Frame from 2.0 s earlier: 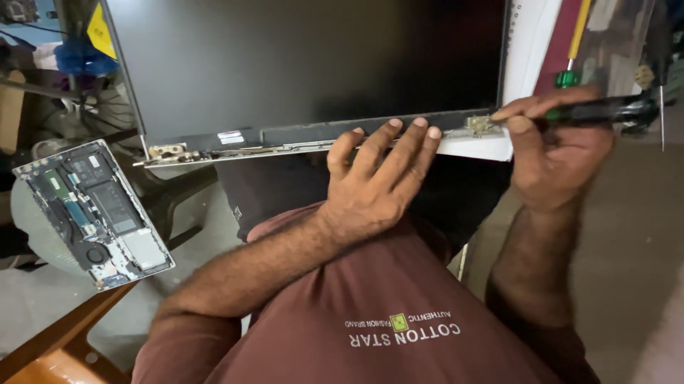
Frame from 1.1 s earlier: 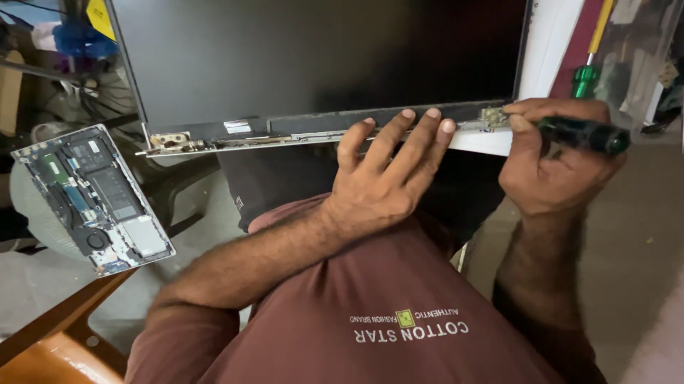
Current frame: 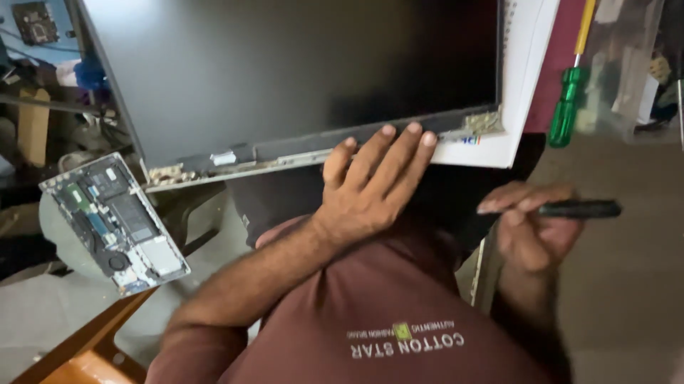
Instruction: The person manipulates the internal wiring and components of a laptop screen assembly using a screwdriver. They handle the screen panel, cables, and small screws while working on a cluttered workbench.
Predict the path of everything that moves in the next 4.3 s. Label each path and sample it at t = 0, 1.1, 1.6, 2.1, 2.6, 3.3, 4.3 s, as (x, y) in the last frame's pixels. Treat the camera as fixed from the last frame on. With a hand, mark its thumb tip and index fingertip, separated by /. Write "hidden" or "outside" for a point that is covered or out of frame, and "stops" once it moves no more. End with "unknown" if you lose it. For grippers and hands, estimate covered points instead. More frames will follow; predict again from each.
small black and green screwdriver: (561, 209) (635, 195) (618, 169) (581, 146) (579, 134) (576, 135) (558, 141)
right hand: (517, 211)/(531, 202) (577, 166)/(578, 154) (548, 150)/(588, 140) (516, 131)/(558, 126) (509, 124)/(548, 124) (508, 124)/(549, 123) (494, 124)/(531, 122)

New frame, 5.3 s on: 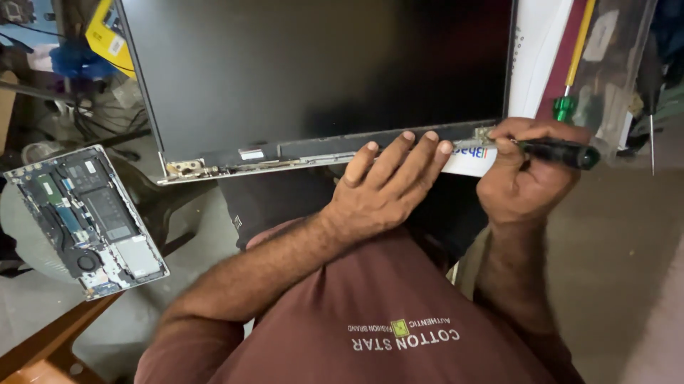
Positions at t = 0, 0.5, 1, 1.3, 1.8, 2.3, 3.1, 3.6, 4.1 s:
small black and green screwdriver: (545, 148) (566, 146) (578, 134) (558, 140) (592, 138) (576, 158) (554, 159) (585, 157) (560, 158)
right hand: (503, 137)/(527, 135) (513, 135)/(540, 129) (519, 137)/(554, 123) (507, 134)/(541, 127) (536, 136)/(570, 121) (519, 140)/(551, 137) (505, 138)/(534, 139) (531, 139)/(561, 141) (514, 138)/(545, 138)

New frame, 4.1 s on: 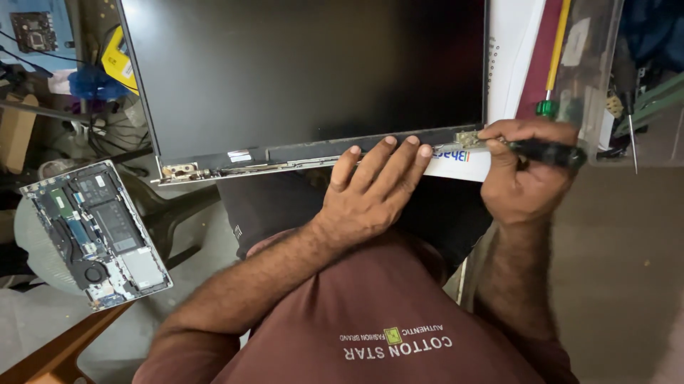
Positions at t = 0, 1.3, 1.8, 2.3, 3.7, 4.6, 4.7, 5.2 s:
small black and green screwdriver: (534, 149) hidden hidden (542, 233) hidden (530, 63) (524, 55) (521, 38)
left hand: (410, 173)/(425, 146) (422, 168)/(435, 144) (426, 164)/(435, 145) (445, 187)/(453, 171) (284, 183)/(264, 167) (281, 172)/(269, 174) (280, 170)/(267, 178) (280, 168)/(271, 170)
right hand: (491, 133)/(520, 131) (448, 223)/(449, 215) (453, 216)/(451, 212) (515, 229)/(524, 223) (441, 199)/(451, 186) (510, 100)/(532, 69) (512, 93)/(526, 73) (544, 96)/(561, 59)

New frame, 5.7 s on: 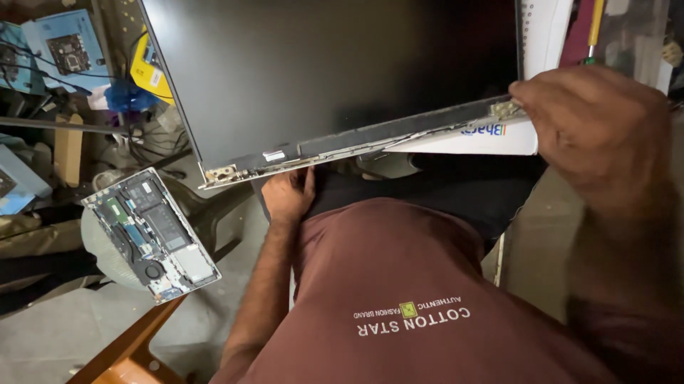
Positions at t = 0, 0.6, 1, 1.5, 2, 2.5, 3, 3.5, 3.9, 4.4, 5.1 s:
right hand: (523, 96)/(524, 87) (523, 99)/(522, 90) (512, 99)/(517, 91) (541, 111)/(519, 92) (544, 111)/(522, 92) (520, 110)/(519, 101) (532, 108)/(516, 94) (534, 109)/(519, 91) (533, 121)/(517, 108) (522, 118)/(509, 106) (530, 112)/(534, 93)

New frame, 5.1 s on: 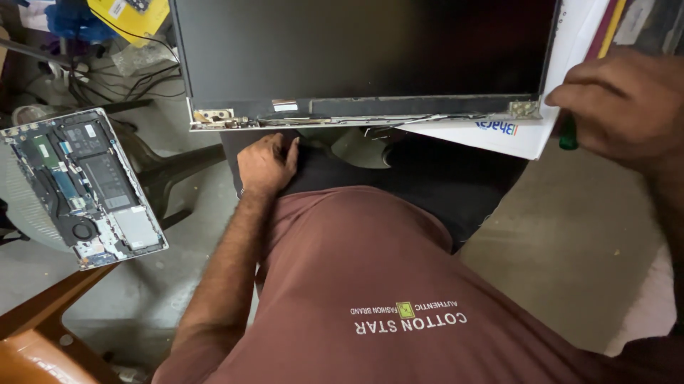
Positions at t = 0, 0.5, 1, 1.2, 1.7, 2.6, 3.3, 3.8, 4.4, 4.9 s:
left hand: (297, 140)/(282, 151) (296, 139)/(280, 151) (295, 139)/(280, 152) (296, 140)/(280, 153) (295, 144)/(277, 154) (444, 197)/(434, 188) (541, 111)/(533, 108) (559, 72)/(546, 74) (567, 72)/(543, 71) (489, 43)/(488, 52)
right hand: (542, 118)/(554, 98) (543, 124)/(533, 100) (543, 120)/(531, 100) (552, 112)/(532, 93) (553, 117)/(521, 95) (585, 171)/(592, 165) (510, 198)/(510, 195) (490, 178)/(488, 178) stops

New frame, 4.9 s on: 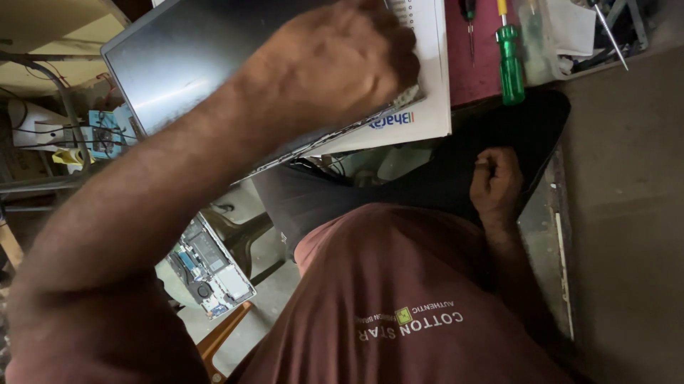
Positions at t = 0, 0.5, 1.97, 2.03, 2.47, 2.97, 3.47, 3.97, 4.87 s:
dark-handled screwdriver with long silver shaft: (598, 13) (598, 13) (598, 13) (598, 13) (600, 16) (548, 56) (487, 102) (454, 95) (440, 101)
left hand: (332, 68)/(339, 73) (433, 214)/(433, 194) (304, 215)/(300, 221) (304, 212)/(299, 215) (311, 204)/(300, 191) (312, 207)/(309, 199) (340, 177)/(329, 167) (348, 142)/(344, 120) (346, 132)/(342, 121)
right hand: (486, 159)/(483, 157) (492, 159)/(490, 155) (551, 135)/(554, 132) (581, 123)/(587, 120) (617, 71)/(625, 43) unknown

